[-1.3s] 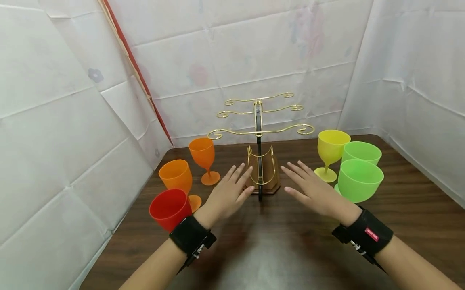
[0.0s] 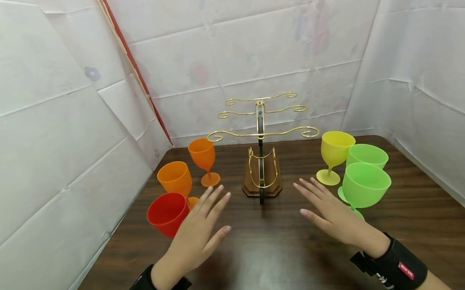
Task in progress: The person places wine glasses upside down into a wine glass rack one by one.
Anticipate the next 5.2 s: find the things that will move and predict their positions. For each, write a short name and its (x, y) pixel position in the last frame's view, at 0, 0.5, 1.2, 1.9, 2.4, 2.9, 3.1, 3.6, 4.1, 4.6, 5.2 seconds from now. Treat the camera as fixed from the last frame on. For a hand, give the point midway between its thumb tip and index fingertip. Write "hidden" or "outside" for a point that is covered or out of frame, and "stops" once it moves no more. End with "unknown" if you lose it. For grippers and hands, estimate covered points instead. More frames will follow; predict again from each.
red plastic wine glass: (169, 220) (169, 220) (172, 221) (169, 210) (197, 205) (247, 201) (260, 204) (272, 207) (277, 207) (273, 221) (270, 221)
left hand: (223, 211) (159, 203) (167, 217) (165, 207) (194, 203) (243, 197) (257, 198) (268, 203) (251, 196) (258, 210) (258, 219)

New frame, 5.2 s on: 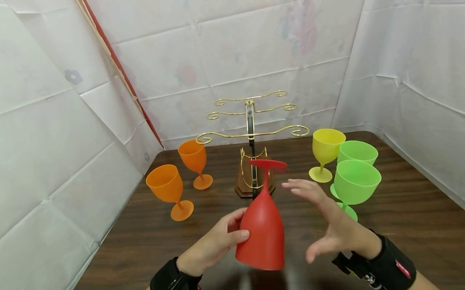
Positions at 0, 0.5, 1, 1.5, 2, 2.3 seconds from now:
red plastic wine glass: (262, 223) (257, 206) (260, 202) (259, 202) (237, 185) (224, 169)
left hand: (251, 222) (247, 210) (249, 208) (251, 213) (231, 196) (218, 180)
right hand: (292, 225) (264, 211) (261, 211) (259, 211) (266, 208) (266, 208)

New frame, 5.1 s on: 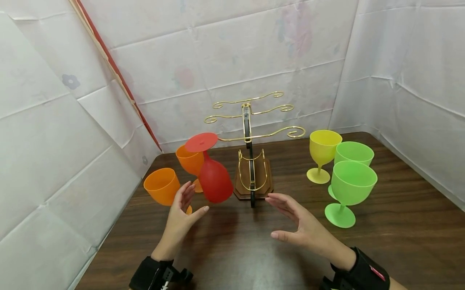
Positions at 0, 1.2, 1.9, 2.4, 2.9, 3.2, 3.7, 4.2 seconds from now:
orange plastic wine glass: (165, 191) (165, 191) (166, 189) (162, 185) (170, 193) (186, 205) (215, 210) (257, 216)
left hand: (192, 194) (140, 195) (157, 191) (154, 186) (163, 194) (177, 207) (207, 210) (249, 213)

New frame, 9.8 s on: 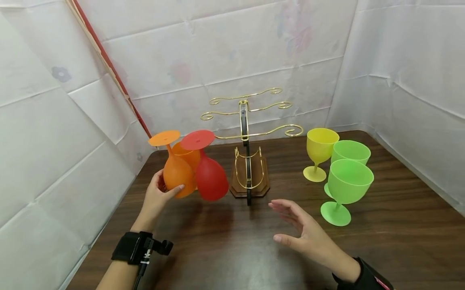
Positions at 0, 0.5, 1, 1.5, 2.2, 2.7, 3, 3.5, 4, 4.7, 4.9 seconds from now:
orange plastic wine glass: (176, 168) (181, 160) (189, 155) (212, 146) (219, 142) (216, 142) (214, 143) stops
left hand: (169, 176) (175, 168) (183, 159) (198, 153) (208, 153) (206, 152) (204, 150) (203, 150) (202, 151) (187, 162) (178, 165)

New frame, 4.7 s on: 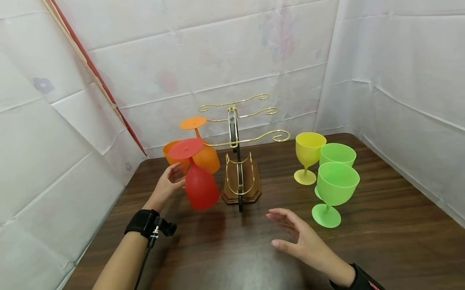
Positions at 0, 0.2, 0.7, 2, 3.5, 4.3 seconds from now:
orange plastic wine glass: (171, 155) (171, 155) (171, 155) (170, 155) (169, 209) (201, 218)
left hand: (177, 170) (169, 172) (165, 168) (162, 154) (161, 209) (191, 217)

